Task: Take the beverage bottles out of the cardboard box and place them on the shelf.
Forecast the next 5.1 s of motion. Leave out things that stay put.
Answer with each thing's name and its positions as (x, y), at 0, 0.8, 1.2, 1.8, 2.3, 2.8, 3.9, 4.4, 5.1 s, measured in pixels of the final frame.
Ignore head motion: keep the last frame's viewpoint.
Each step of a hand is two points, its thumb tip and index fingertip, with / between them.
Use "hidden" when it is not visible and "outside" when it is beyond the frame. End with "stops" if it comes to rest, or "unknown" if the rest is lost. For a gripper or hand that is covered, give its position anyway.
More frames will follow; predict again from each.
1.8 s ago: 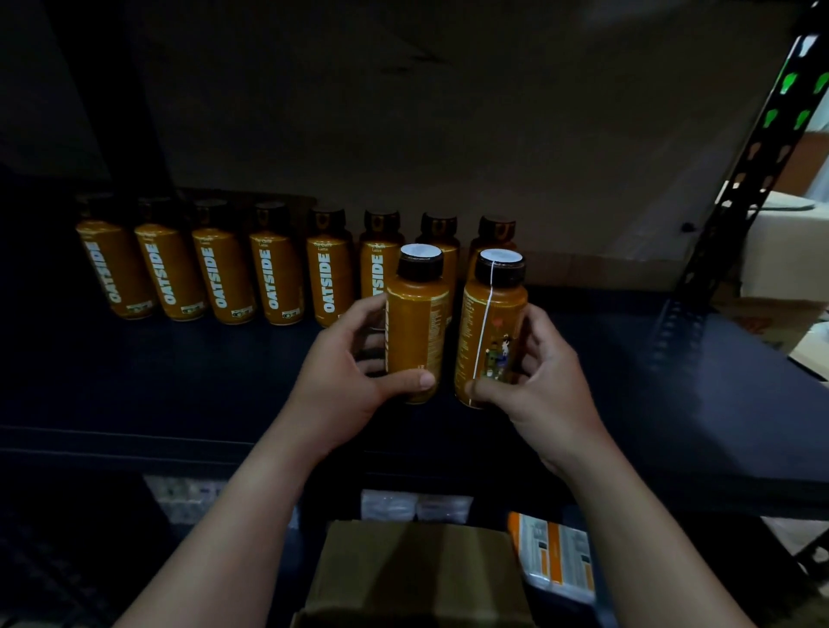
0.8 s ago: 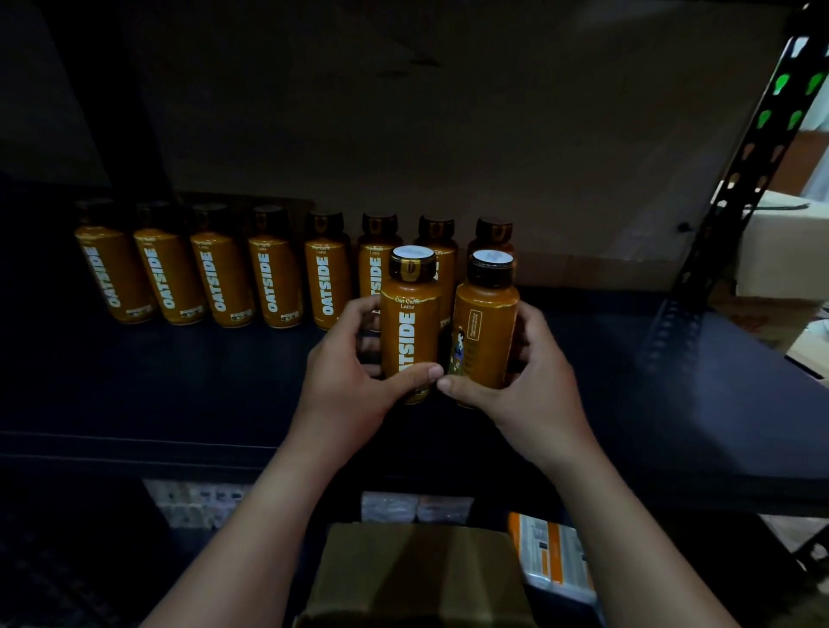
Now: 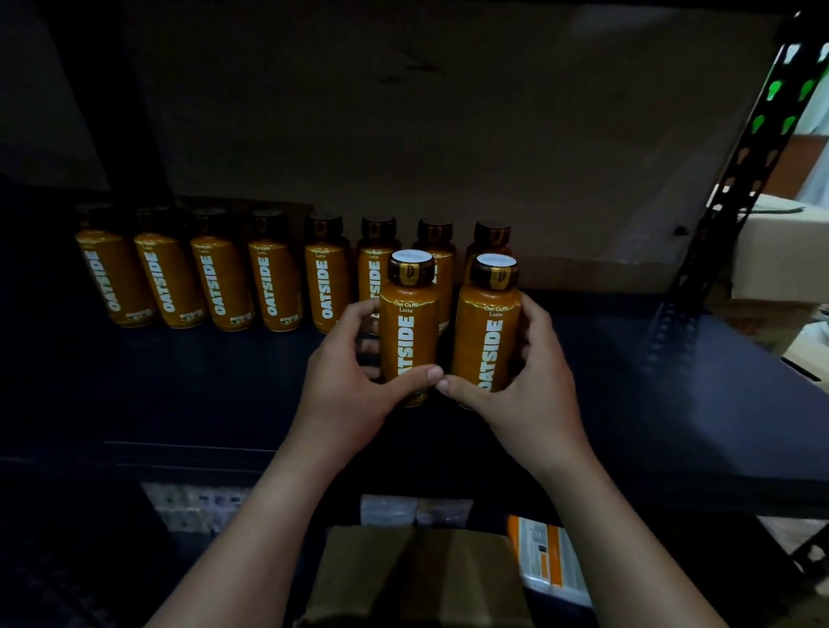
brown Oatside bottle: (408, 330) (519, 323) (556, 281) (539, 280) (539, 283) (539, 283) (537, 301) stops
brown Oatside bottle: (486, 333) (590, 341) (659, 343) (628, 316) (592, 287) (596, 286) (593, 302) stops
left hand: (438, 371)/(387, 295) (538, 360)/(492, 290) (573, 311)/(536, 270) (556, 307)/(509, 277) (559, 312)/(528, 306) (554, 313)/(526, 309) (549, 358)/(533, 358) outside outside
right hand: (438, 384)/(505, 290) (548, 386)/(600, 312) (617, 382)/(683, 314) (596, 354)/(646, 294) (568, 325)/(626, 273) (574, 323)/(640, 271) (581, 387)/(660, 316) outside outside

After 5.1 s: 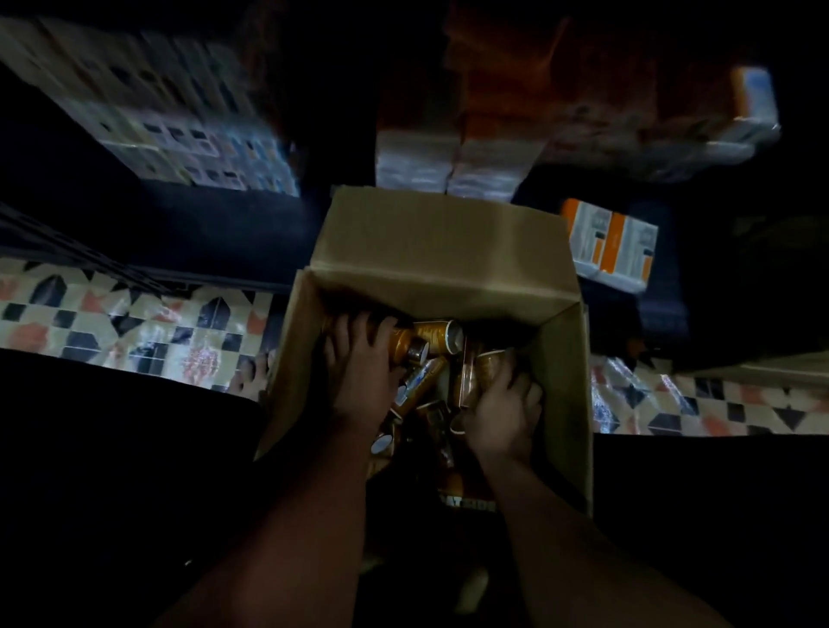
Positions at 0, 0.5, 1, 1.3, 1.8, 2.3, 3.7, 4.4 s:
brown Oatside bottle: (389, 343) (390, 348) (406, 341) (438, 315) hidden hidden hidden hidden
brown Oatside bottle: (492, 375) (490, 377) (501, 393) (567, 349) hidden hidden hidden hidden
left hand: (402, 367)/(392, 315) (390, 374)/(399, 327) (425, 381)/(410, 301) (510, 375)/(499, 245) unknown
right hand: (461, 412)/(514, 352) (465, 402)/(510, 337) (497, 404)/(520, 381) (545, 386)/(577, 292) unknown

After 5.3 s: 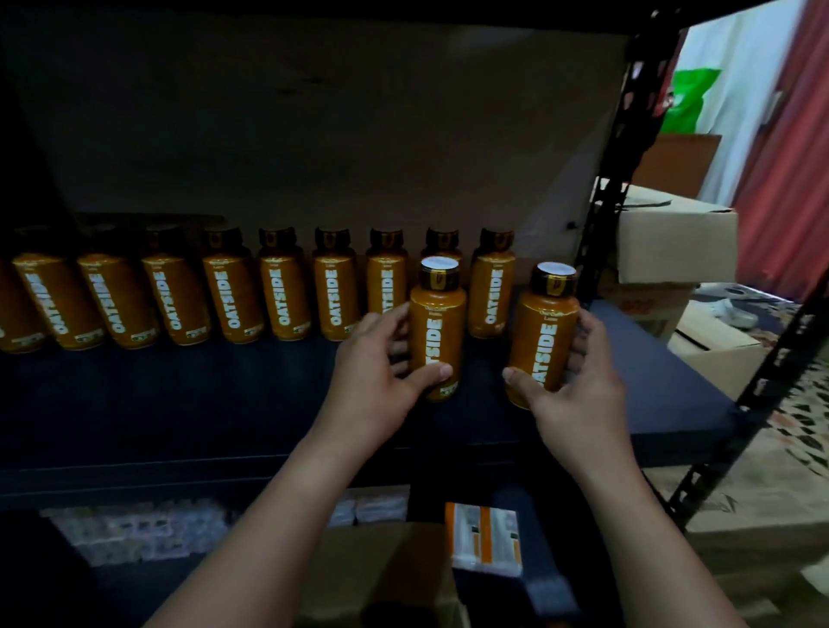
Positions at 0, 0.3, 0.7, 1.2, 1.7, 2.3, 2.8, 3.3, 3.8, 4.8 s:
brown Oatside bottle: (437, 329) (547, 310) (537, 280) (538, 280) (535, 280) (536, 281) (535, 280) (540, 288) stops
brown Oatside bottle: (541, 337) (622, 342) (628, 335) (598, 291) (581, 282) (581, 281) (582, 280) (586, 288) stops
left hand: (446, 366)/(412, 295) (563, 339)/(539, 288) (556, 304)/(519, 268) (555, 305)/(530, 301) (552, 307)/(526, 303) (545, 309)/(520, 306) (547, 310)/(522, 307) (525, 338)/(514, 323) (342, 589)/(337, 564) outside
right hand: (505, 369)/(566, 302) (590, 378)/(657, 314) (601, 370)/(676, 307) (583, 320)/(627, 273) (567, 308)/(619, 266) (568, 307)/(623, 266) (569, 306)/(627, 266) (575, 349)/(604, 321) (414, 577)/(424, 553) outside

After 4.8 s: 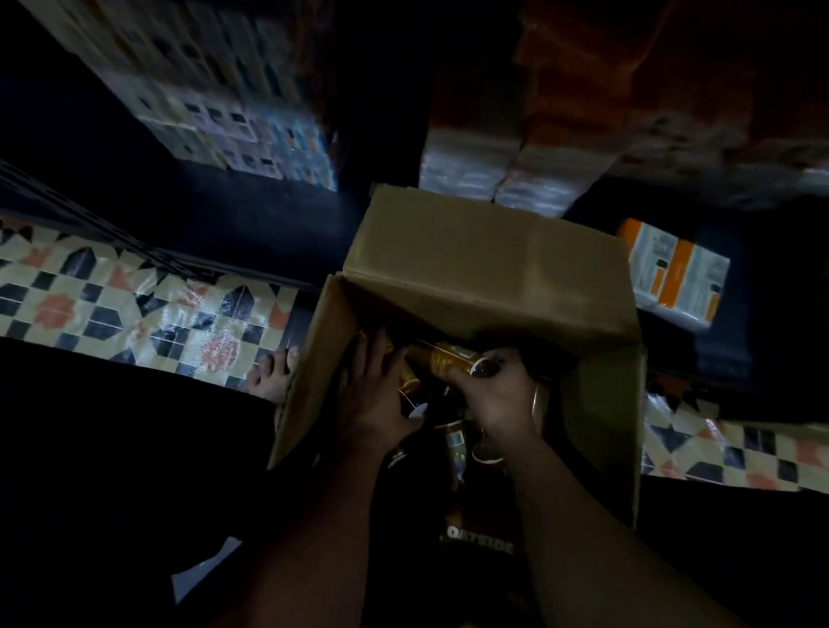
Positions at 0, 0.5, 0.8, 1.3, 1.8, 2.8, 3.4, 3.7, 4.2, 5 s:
brown Oatside bottle: (402, 382) (401, 388) (411, 380) (441, 320) (588, 60) outside outside outside outside outside
brown Oatside bottle: (451, 361) (445, 388) (453, 383) (513, 361) hidden hidden hidden hidden hidden hidden
left hand: (428, 412)/(405, 339) (402, 381)/(417, 345) (400, 399)/(425, 349) (479, 381)/(467, 324) unknown
right hand: (447, 367)/(479, 355) (441, 425)/(453, 391) (446, 431)/(458, 395) (462, 417)/(519, 330) unknown

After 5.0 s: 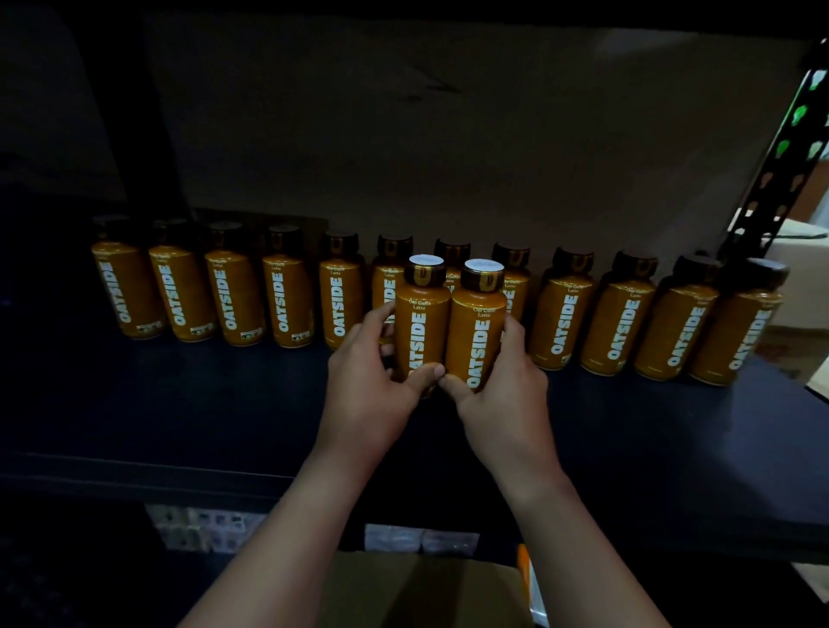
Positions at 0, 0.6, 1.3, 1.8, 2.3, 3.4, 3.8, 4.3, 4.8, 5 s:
brown Oatside bottle: hidden hidden hidden outside outside outside (386, 605) (349, 380) (357, 360) (357, 361)
brown Oatside bottle: hidden hidden hidden outside outside outside outside (577, 411) (577, 380) (572, 377)
left hand: (438, 365)/(391, 293) (439, 363)/(390, 295) (381, 511)/(380, 497) outside outside outside (434, 622)/(433, 465) (389, 388)/(361, 323) (395, 398)/(354, 326) (391, 400)/(355, 330)
right hand: (438, 375)/(497, 305) (440, 374)/(504, 304) (468, 531)/(491, 484) outside outside outside (563, 552)/(590, 481) (557, 392)/(575, 319) (522, 408)/(584, 334) (534, 413)/(574, 344)

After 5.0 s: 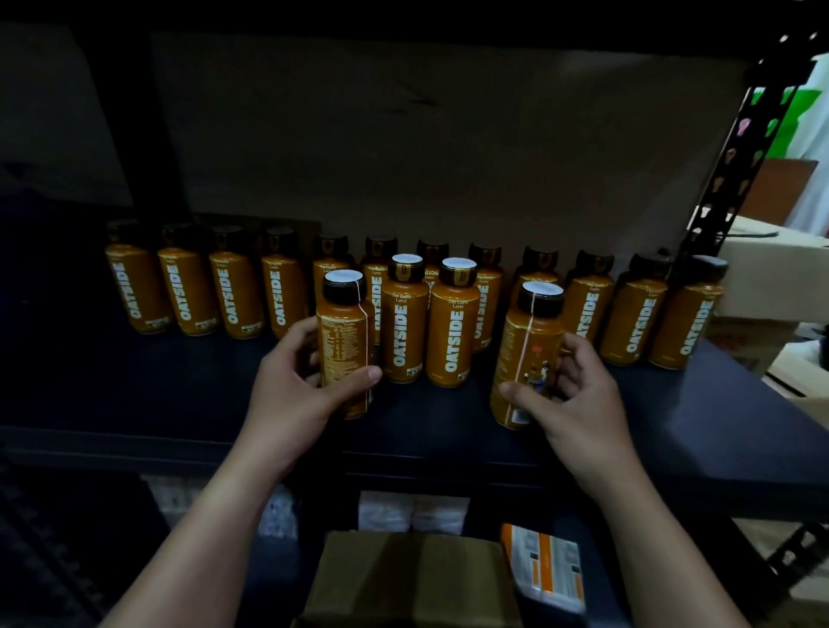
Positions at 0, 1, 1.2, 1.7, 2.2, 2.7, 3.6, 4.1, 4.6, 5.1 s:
brown Oatside bottle: (346, 344) (343, 344) (344, 344) (348, 341) (355, 343) (354, 340) (351, 335) (358, 329) stops
brown Oatside bottle: (527, 356) (530, 354) (529, 356) (530, 354) (529, 355) (529, 355) (515, 346) (496, 338) stops
left hand: (376, 379)/(345, 321) (382, 375)/(333, 312) (371, 376)/(335, 315) (384, 372)/(331, 309) (392, 379)/(338, 316) (362, 388)/(337, 329) (366, 376)/(332, 320) (375, 362)/(335, 311) (357, 372)/(289, 310) (360, 596)/(353, 551)
right hand: (500, 390)/(536, 331) (492, 387)/(541, 329) (493, 388)/(541, 333) (487, 388)/(541, 331) (494, 391)/(538, 332) (488, 386)/(545, 328) (497, 384)/(537, 319) (485, 377)/(521, 319) (499, 401)/(559, 330) (443, 577)/(449, 531)

